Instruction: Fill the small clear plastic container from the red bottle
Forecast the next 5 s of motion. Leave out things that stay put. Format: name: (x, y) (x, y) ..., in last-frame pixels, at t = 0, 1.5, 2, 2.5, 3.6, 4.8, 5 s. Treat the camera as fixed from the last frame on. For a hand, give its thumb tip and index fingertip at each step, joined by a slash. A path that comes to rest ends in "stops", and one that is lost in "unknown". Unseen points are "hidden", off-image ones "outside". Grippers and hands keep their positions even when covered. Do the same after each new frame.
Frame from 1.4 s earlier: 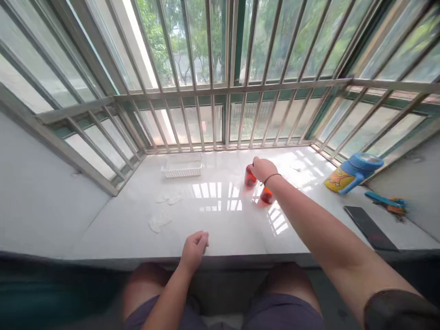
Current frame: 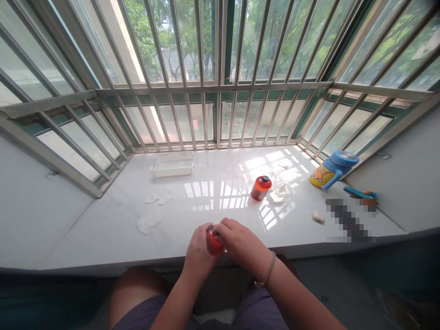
red bottle: (214, 241) (217, 242) (213, 242) (187, 286) (197, 204) (188, 215) (188, 215)
small black bottle cap: (216, 232) (222, 236) (222, 239) (222, 272) (273, 216) stops
small clear square container: (278, 192) (278, 192) (278, 192) (278, 192) (278, 192) (235, 192) (229, 225)
left hand: (217, 245)/(211, 226) (219, 246)/(216, 227) (218, 258)/(218, 232) (186, 289)/(214, 275) (206, 204)/(199, 191) (212, 227)/(206, 217) (230, 241)/(219, 218)
right hand: (222, 236)/(215, 237) (222, 239)/(225, 240) (228, 245)/(220, 249) (230, 282)/(214, 292) (284, 187)/(287, 186) (242, 190)/(245, 190) (231, 218)/(234, 222)

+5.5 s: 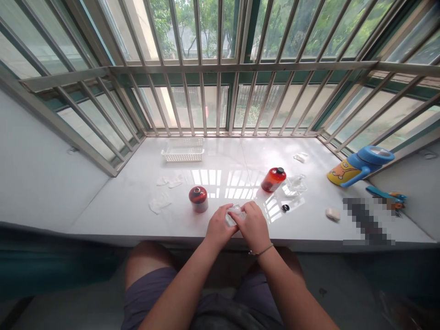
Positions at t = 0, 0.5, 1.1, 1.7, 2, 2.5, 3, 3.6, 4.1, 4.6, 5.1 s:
strip of translucent sealing film: hidden hidden hidden (241, 213) (243, 204) (245, 204) (250, 204) (233, 226) (170, 202) (153, 206) (149, 217)
left hand: (236, 223)/(234, 207) (240, 225)/(236, 210) (241, 225)/(236, 208) (238, 225)/(231, 204) (240, 226)/(231, 204) (240, 227)/(231, 205) (240, 226)/(231, 205) (233, 228)/(234, 224) (181, 207)/(179, 208) (151, 211)/(149, 204) (205, 205)/(195, 185)
right hand: (233, 210)/(240, 214) (248, 215)/(247, 204) (249, 220)/(244, 208) (235, 216)/(238, 210) (242, 209)/(243, 204) (244, 210)/(246, 204) (248, 209)/(249, 204) (240, 228)/(243, 217) (222, 232)/(225, 212) (234, 227)/(242, 204) (228, 226)/(239, 203)

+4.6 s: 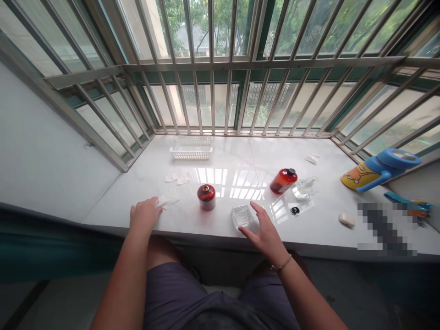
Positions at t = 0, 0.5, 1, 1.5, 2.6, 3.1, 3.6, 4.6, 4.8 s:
red bottle: (206, 197) (206, 195) (216, 204) (216, 210) (218, 216) (223, 215) stops
small clear square container: (241, 217) (242, 216) (249, 211) (251, 213) (255, 216) (256, 215) (253, 215) (249, 213) (249, 213)
strip of translucent sealing film: (162, 202) (158, 212) stops
left hand: (159, 207)/(158, 200) (213, 203)/(203, 183) (223, 215)/(212, 191) (225, 220)/(214, 200) (227, 229)/(216, 204) (231, 230)/(227, 201) (234, 231)/(231, 203) stops
right hand: (242, 226)/(250, 204) (235, 225)/(247, 203) (245, 218)/(256, 202) (248, 221)/(255, 206) (250, 226)/(255, 209) (249, 224)/(251, 203) (249, 225)/(246, 203) (251, 223)/(241, 200) (251, 222)/(241, 199)

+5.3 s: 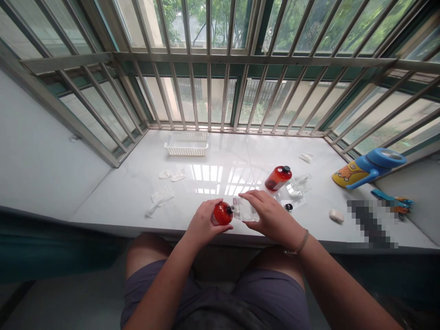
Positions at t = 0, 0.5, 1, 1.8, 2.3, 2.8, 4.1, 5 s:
right hand: (248, 218)/(238, 197) (249, 217)/(237, 197) (249, 216)/(236, 196) (252, 215)/(236, 196) (253, 215)/(236, 196) (254, 213)/(237, 196) stops

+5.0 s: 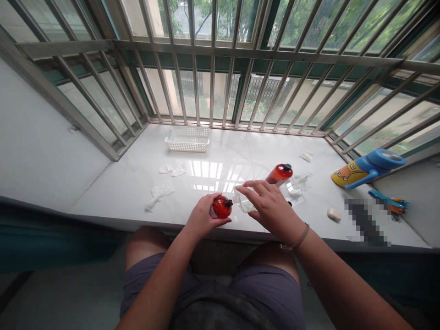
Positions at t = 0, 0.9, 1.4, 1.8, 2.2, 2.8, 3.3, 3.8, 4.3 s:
small clear square container: (246, 199) (244, 197) (243, 196) (242, 195) (241, 195) (240, 192) (239, 191) (239, 190) (238, 188)
right hand: (255, 207)/(237, 189) (252, 203)/(236, 187) (253, 203)/(234, 187) (251, 202)/(233, 188) (250, 200)/(233, 188) (248, 198)/(231, 189) stops

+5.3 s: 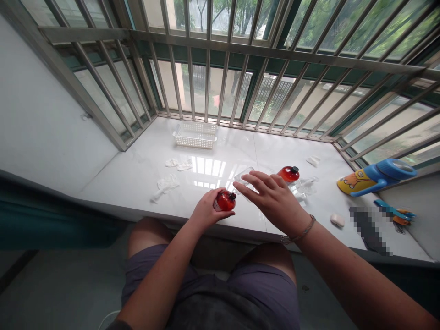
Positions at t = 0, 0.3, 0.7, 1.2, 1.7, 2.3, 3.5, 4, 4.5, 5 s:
red bottle: (225, 201) (225, 200) (225, 200) (225, 200) (224, 200) (224, 200) (222, 200) (221, 199) (220, 199) (222, 185)
small clear square container: (245, 182) (245, 182) (244, 181) (244, 180) (243, 184) (243, 189) (240, 188) (238, 188) (239, 187) (260, 199)
left hand: (234, 214)/(227, 190) (234, 214)/(227, 190) (234, 213)/(227, 190) (235, 213)/(227, 190) (234, 213)/(227, 190) (233, 213)/(226, 190) (231, 213)/(223, 190) (231, 212)/(223, 189) (230, 212)/(222, 189) (232, 192)/(221, 176)
right hand: (255, 192)/(236, 185) (254, 192)/(236, 185) (252, 191)/(234, 186) (251, 191)/(234, 185) (252, 194)/(232, 187) (247, 191)/(233, 185) (247, 193)/(230, 182) (244, 191)/(226, 183) (245, 194)/(227, 179) (255, 206)/(263, 190)

